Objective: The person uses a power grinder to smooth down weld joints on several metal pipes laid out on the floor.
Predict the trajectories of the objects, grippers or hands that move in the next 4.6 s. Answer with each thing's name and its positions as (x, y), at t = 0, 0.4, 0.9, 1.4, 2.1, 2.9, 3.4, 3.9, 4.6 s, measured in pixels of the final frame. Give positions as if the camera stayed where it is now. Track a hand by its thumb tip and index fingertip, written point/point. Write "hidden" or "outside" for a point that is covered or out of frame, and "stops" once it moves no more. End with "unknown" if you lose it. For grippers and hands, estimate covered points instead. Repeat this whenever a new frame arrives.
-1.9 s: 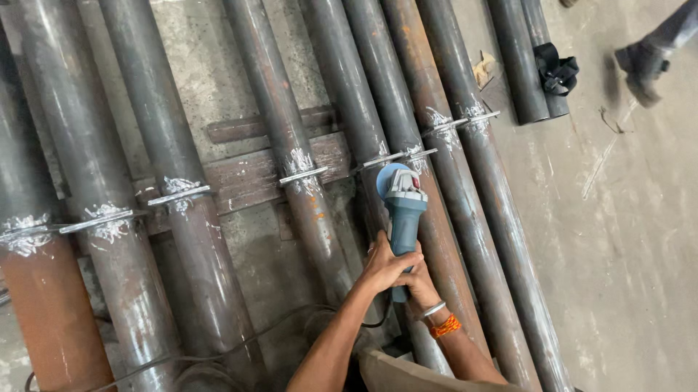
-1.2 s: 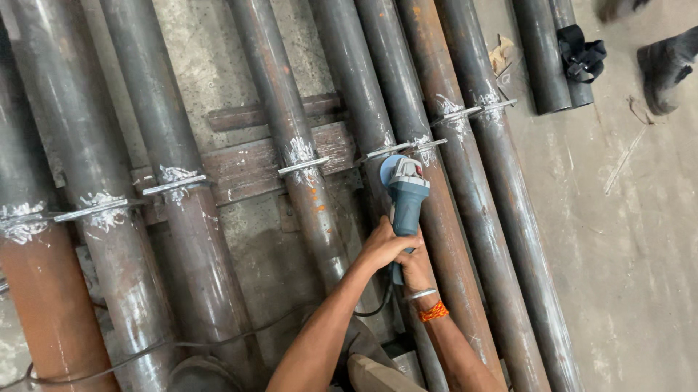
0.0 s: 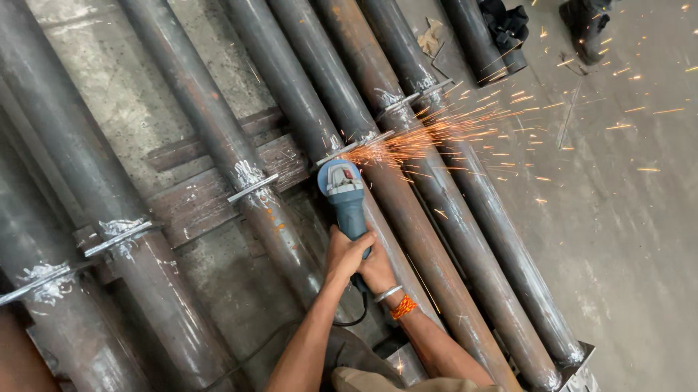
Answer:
right hand: (341, 257)/(357, 220) (340, 256)/(360, 219) (343, 260)/(359, 222) (346, 254)/(364, 216) (348, 257)/(369, 219) (354, 251)/(368, 217) (351, 259)/(365, 222) (362, 258)/(369, 227) (361, 251)/(371, 219)

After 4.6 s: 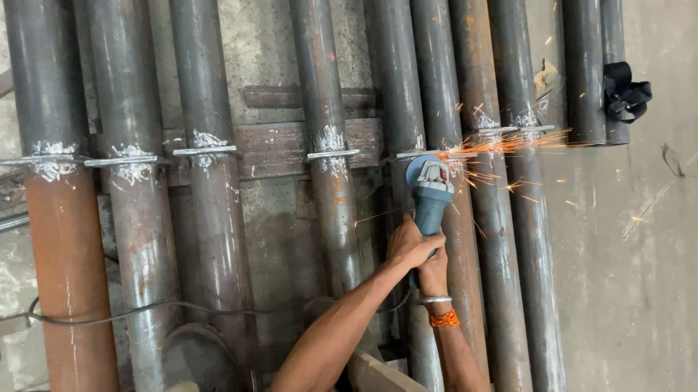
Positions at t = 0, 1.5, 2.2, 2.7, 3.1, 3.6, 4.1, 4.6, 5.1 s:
blue corded angle grinder: (431, 203) (427, 199) (415, 199) (398, 201) (393, 201) (386, 201) (379, 201) (375, 199) (372, 197)
left hand: (442, 236)/(416, 218) (441, 236)/(413, 223) (435, 229)/(396, 213) (416, 226)/(391, 212) (412, 225)/(387, 205) (408, 223)/(389, 204) (398, 221)/(398, 219) (395, 215)/(397, 216) (391, 212)/(397, 216)
right hand: (410, 247)/(432, 222) (406, 248)/(432, 221) (400, 244)/(427, 220) (385, 245)/(415, 217) (382, 249)/(411, 219) (376, 255)/(405, 221) (373, 254)/(400, 217) (371, 251)/(402, 215) (371, 246)/(400, 208)

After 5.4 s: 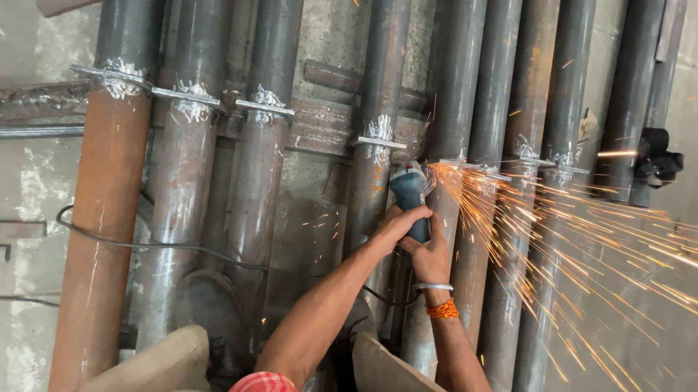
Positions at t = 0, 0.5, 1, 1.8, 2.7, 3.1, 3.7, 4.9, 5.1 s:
blue corded angle grinder: (409, 193) (419, 194) (465, 207) (430, 196) (411, 195) (411, 195) (409, 192) (422, 195) (421, 200)
left hand: (427, 210)/(426, 216) (437, 215)/(433, 219) (477, 239)/(445, 214) (447, 222)/(418, 205) (429, 208)/(431, 217) (431, 205)/(437, 212) (435, 194)/(442, 199) (445, 209)/(445, 210) (443, 219)/(438, 213)
right hand: (401, 240)/(427, 211) (409, 242)/(441, 214) (442, 256)/(472, 234) (416, 249)/(440, 223) (409, 242)/(436, 211) (418, 239)/(441, 205) (417, 229)/(426, 204) (421, 243)/(447, 213) (418, 249)/(448, 224)

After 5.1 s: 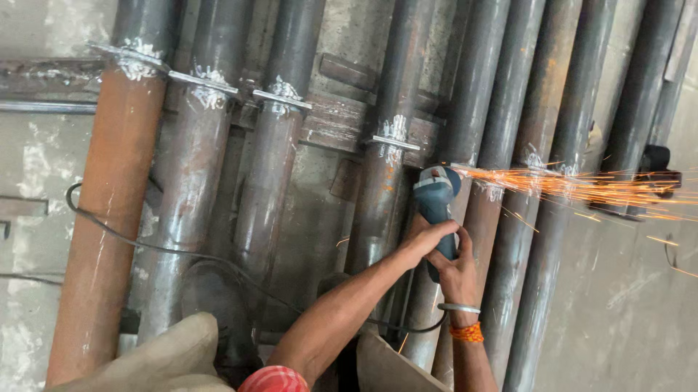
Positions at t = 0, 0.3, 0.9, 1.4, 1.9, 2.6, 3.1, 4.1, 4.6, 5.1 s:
blue corded angle grinder: (434, 203) (430, 206) (444, 207) (438, 203) (470, 211) (484, 214) (461, 200) (483, 204) (477, 212) (476, 210)
left hand: (454, 223)/(448, 217) (447, 225)/(444, 223) (462, 228)/(456, 232) (454, 222)/(451, 225) (481, 242)/(456, 221) (488, 248)/(462, 212) (473, 230)/(450, 206) (495, 231)/(461, 198) (490, 242)/(460, 214) (490, 238)/(464, 215)
right hand: (429, 250)/(459, 228) (423, 250)/(456, 225) (435, 255)/(468, 234) (429, 249)/(462, 227) (449, 257)/(478, 241) (452, 254)/(471, 239) (433, 244)/(456, 223) (461, 240)/(477, 225) (452, 256)/(474, 234) (452, 255)/(478, 230)

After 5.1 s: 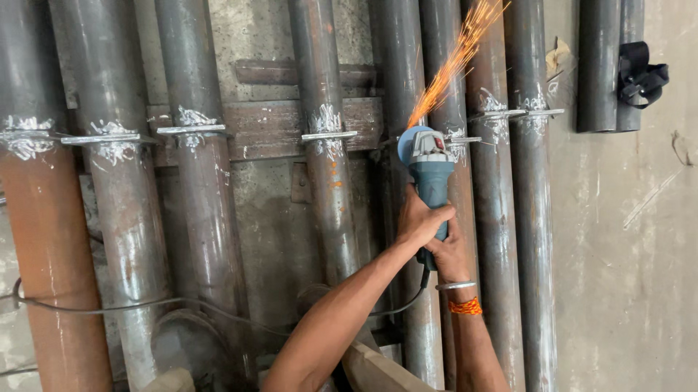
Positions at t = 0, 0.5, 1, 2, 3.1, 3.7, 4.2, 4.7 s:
blue corded angle grinder: (431, 181) (424, 179) (418, 175) (447, 164) (420, 171) (434, 176) (436, 178) (435, 188)
left hand: (450, 207)/(421, 188) (446, 207)/(419, 189) (443, 201)/(413, 182) (461, 193)/(428, 163) (440, 198)/(414, 180) (448, 202)/(427, 184) (450, 204)/(424, 181) (447, 212)/(421, 190)
right hand: (417, 235)/(440, 199) (411, 235)/(432, 201) (409, 229)/(429, 194) (432, 209)/(445, 186) (410, 228)/(431, 192) (418, 225)/(444, 193) (419, 226)/(437, 200) (420, 238)/(441, 209)

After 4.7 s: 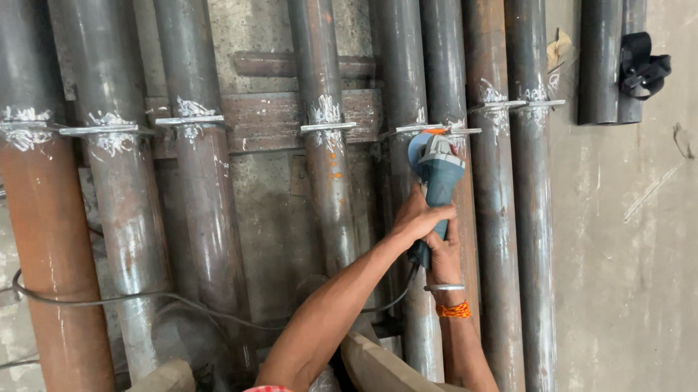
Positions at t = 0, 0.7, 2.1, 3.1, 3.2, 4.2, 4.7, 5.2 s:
blue corded angle grinder: (441, 183) (438, 189) (450, 187) (395, 184) (388, 184) (372, 187) (370, 185) (381, 183)
left hand: (452, 208)/(426, 185) (451, 216)/(423, 196) (467, 212)/(427, 191) (418, 205)/(381, 197) (412, 202)/(373, 195) (391, 197)/(384, 188) (391, 196)/(389, 193) (404, 199)/(384, 183)
right hand: (424, 233)/(446, 205) (418, 236)/(447, 207) (442, 235)/(456, 208) (386, 238)/(417, 204) (384, 239)/(414, 205) (367, 239)/(401, 201) (370, 236)/(398, 198) (377, 243)/(410, 210)

